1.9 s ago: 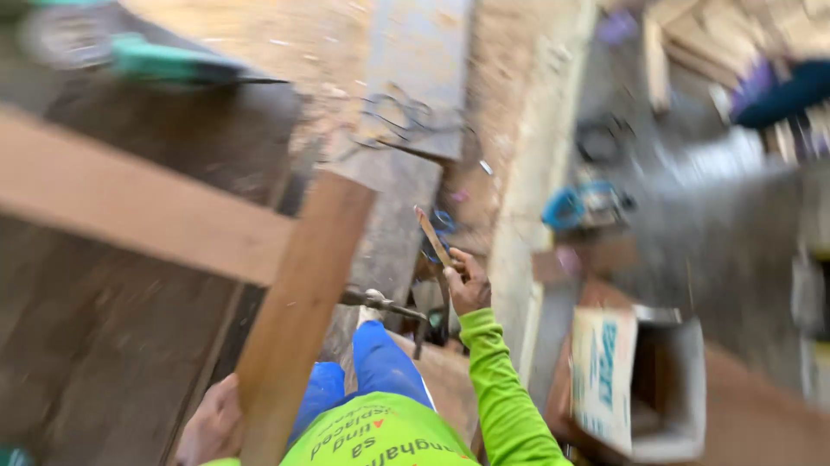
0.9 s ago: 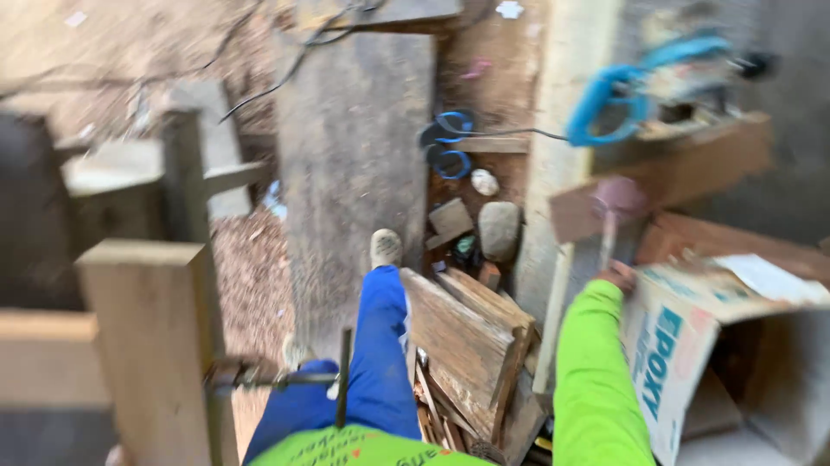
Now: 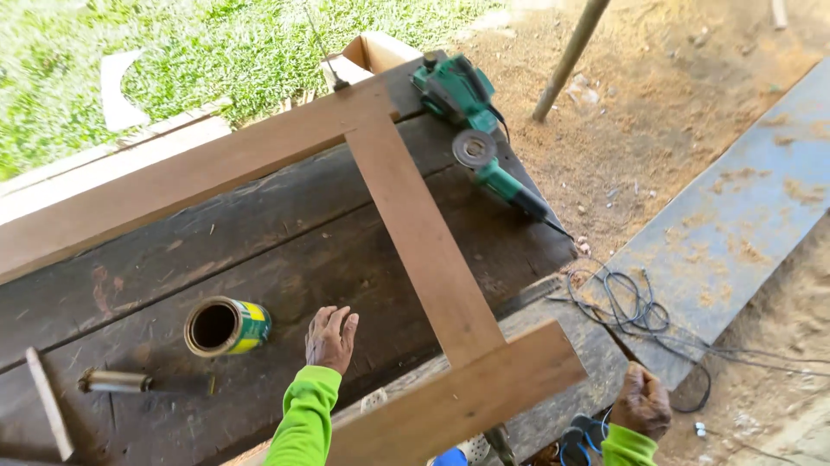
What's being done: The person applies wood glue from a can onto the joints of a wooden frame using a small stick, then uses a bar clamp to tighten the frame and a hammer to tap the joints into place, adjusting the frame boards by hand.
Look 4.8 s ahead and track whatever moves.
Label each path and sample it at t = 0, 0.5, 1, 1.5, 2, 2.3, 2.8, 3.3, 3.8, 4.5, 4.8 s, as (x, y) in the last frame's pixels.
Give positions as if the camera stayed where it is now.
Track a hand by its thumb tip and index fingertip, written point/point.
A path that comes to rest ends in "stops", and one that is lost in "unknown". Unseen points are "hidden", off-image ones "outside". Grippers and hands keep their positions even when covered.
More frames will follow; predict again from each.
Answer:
claw hammer: hidden hidden hidden hidden hidden outside outside (2, 453) (219, 331) (488, 376) (471, 387)
green and yellow tin can: (227, 326) (227, 326) (227, 326) (227, 326) (227, 326) (227, 326) (227, 326) (227, 326) (227, 326) (256, 305) (243, 317)
left hand: (357, 318)/(349, 310) (346, 294)/(329, 269) (338, 299)/(321, 274) (334, 297)/(317, 272) (338, 292)/(319, 267) (333, 294)/(317, 271) (101, 422)/(95, 429) (64, 444)/(61, 458) (272, 402)/(255, 377) (280, 294)/(280, 287) (288, 281)/(289, 272)
right hand: (633, 364)/(632, 369) (455, 315)/(458, 311) (394, 219)/(408, 199) (389, 212)/(399, 195) (400, 213)/(412, 204) (380, 275)/(382, 267) (390, 320)/(389, 316) (415, 319)/(417, 312) (244, 359)/(253, 323) (483, 365)/(477, 365) (460, 383)/(454, 380)

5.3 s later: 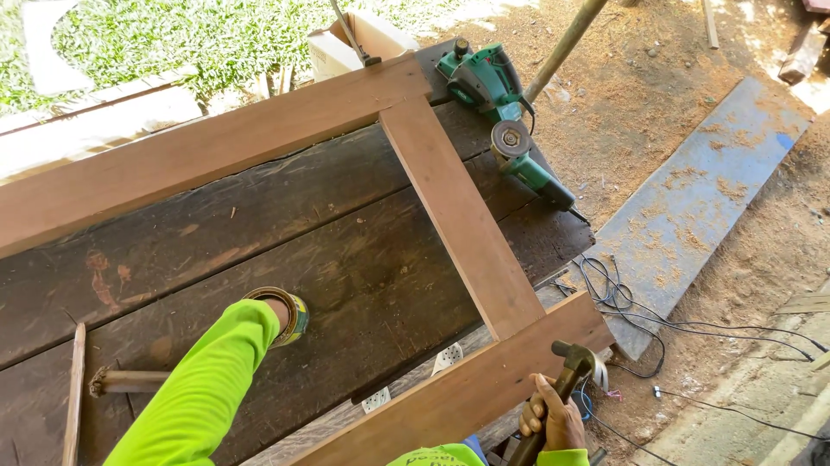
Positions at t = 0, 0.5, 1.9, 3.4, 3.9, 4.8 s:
claw hammer: (562, 388) (563, 370) (395, 301) (395, 311) stops
green and yellow tin can: (281, 317) (288, 301) (287, 328) (255, 347) (250, 353) (248, 371)
left hand: (342, 295)/(343, 282) (316, 327)/(319, 312) (312, 354)/(321, 331) (224, 340)/(205, 329) (213, 349)/(200, 339) (185, 385)/(212, 367)
right hand: (543, 378)/(533, 377) (549, 359)/(539, 360) (381, 321)/(379, 288) (369, 339)/(374, 321) (383, 346)/(389, 328) (334, 338)/(333, 327)

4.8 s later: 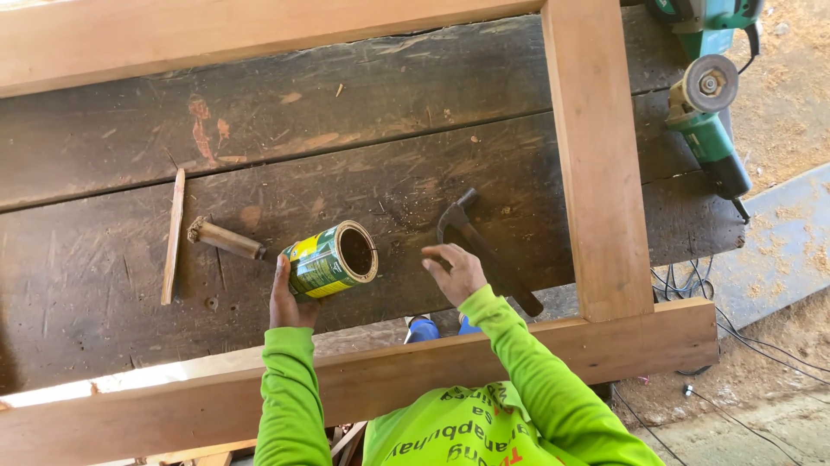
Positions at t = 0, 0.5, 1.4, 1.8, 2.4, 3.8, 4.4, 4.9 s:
claw hammer: (477, 246) (477, 246) (477, 246) (473, 240) (479, 262) (634, 379) (631, 358) (619, 346)
green and yellow tin can: (329, 260) (337, 238) (407, 148) (408, 138) stops
left hand: (278, 259)/(300, 246) (278, 233)/(311, 217) (364, 218)/(370, 212) (367, 214)/(365, 211) (388, 258)/(394, 251) (611, 313)/(617, 310) (613, 313)/(616, 310) (608, 312)/(607, 301)
right hand: (426, 262)/(427, 250) (374, 259)/(363, 249) (424, 151)/(429, 157) (455, 243)/(481, 223) (489, 293)/(503, 284) (687, 435)/(663, 443) (690, 418)/(671, 420) (669, 400)/(658, 408)

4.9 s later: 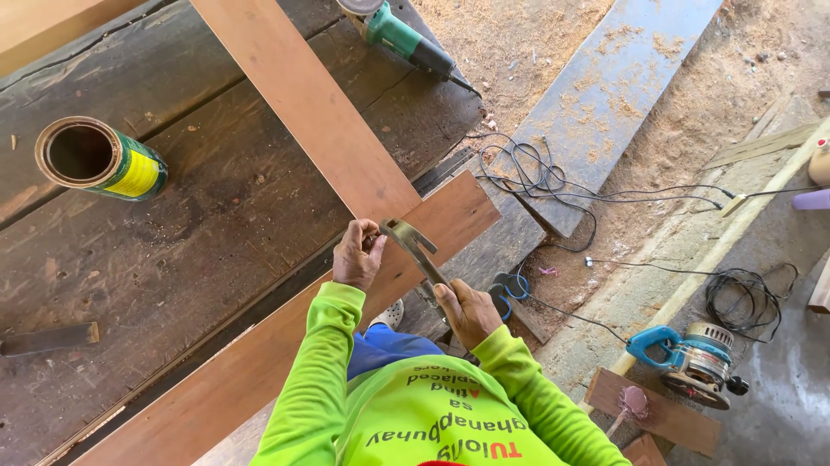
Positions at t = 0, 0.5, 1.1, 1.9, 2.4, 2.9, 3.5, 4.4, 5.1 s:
left hand: (384, 237)/(374, 229) (385, 238)/(373, 235) (385, 236)/(373, 233) (295, 263)/(304, 253) (300, 263)/(306, 251) (303, 262)/(306, 247) (306, 261)/(311, 246) (309, 261)/(310, 243) (314, 257)/(315, 249)

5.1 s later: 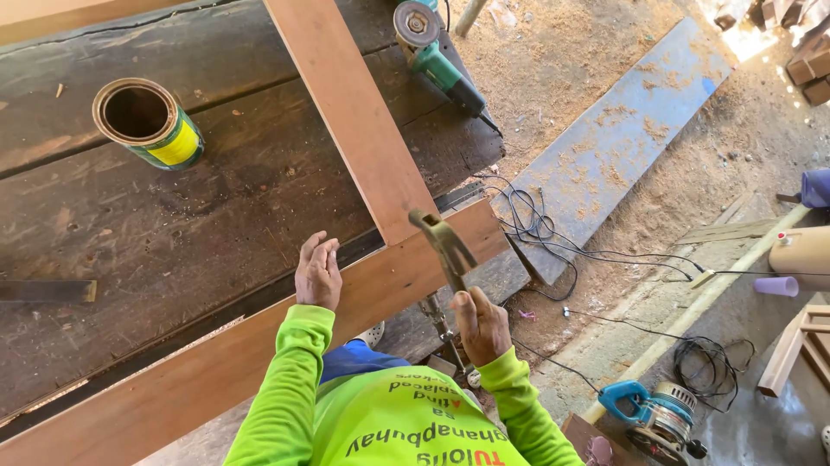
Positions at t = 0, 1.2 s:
claw hammer: (451, 265) (430, 275)

